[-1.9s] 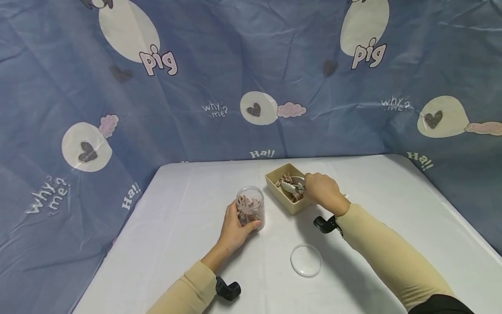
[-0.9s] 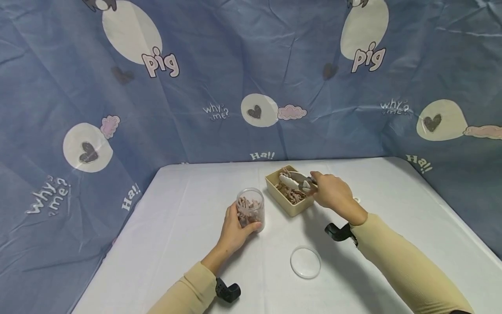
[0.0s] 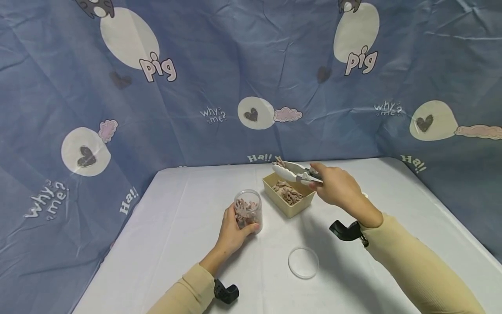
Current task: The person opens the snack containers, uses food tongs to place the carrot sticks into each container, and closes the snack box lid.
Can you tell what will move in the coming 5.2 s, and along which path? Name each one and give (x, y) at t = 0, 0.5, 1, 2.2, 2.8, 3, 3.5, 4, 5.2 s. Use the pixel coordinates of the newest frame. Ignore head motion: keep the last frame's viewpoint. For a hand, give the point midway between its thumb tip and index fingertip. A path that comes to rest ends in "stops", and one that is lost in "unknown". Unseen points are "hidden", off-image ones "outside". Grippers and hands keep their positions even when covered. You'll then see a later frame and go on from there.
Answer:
metal food tongs with white tips: (304, 176) (295, 179) (285, 185) (274, 201) (288, 186) (301, 182) (303, 184) (297, 191) (309, 178)
bunch of brownish snack sticks: (279, 163) (266, 164) (255, 173) (243, 196) (247, 203) hidden hidden hidden hidden
right hand: (305, 175) (296, 176) (286, 183) (276, 197) (290, 184) (300, 180) (304, 182) (302, 192) (308, 178)

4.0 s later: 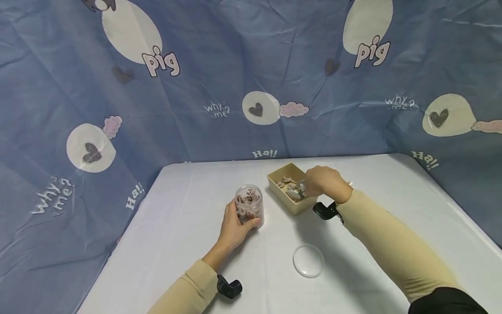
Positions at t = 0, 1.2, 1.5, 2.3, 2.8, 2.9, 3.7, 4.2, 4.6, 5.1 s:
metal food tongs with white tips: (302, 188) (315, 176) (311, 173) (273, 185) (268, 197) (268, 197) (272, 195) (278, 194) (311, 187) (360, 196)
bunch of brownish snack sticks: hidden (294, 170) (289, 165) (250, 186) (247, 197) (247, 198) (247, 201) hidden hidden hidden
right hand: (307, 190) (313, 175) (311, 172) (274, 185) (269, 194) (269, 195) (273, 194) (279, 191) (313, 186) (359, 197)

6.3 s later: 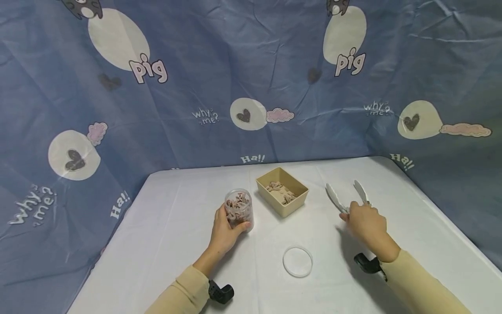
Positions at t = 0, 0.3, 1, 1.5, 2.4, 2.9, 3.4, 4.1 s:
round clear plastic lid: (297, 262) (297, 262) (285, 250) (257, 189) (239, 196) stops
right hand: (339, 214) (287, 248) (270, 249) (251, 191) (232, 199) (231, 202) (232, 201) (226, 201)

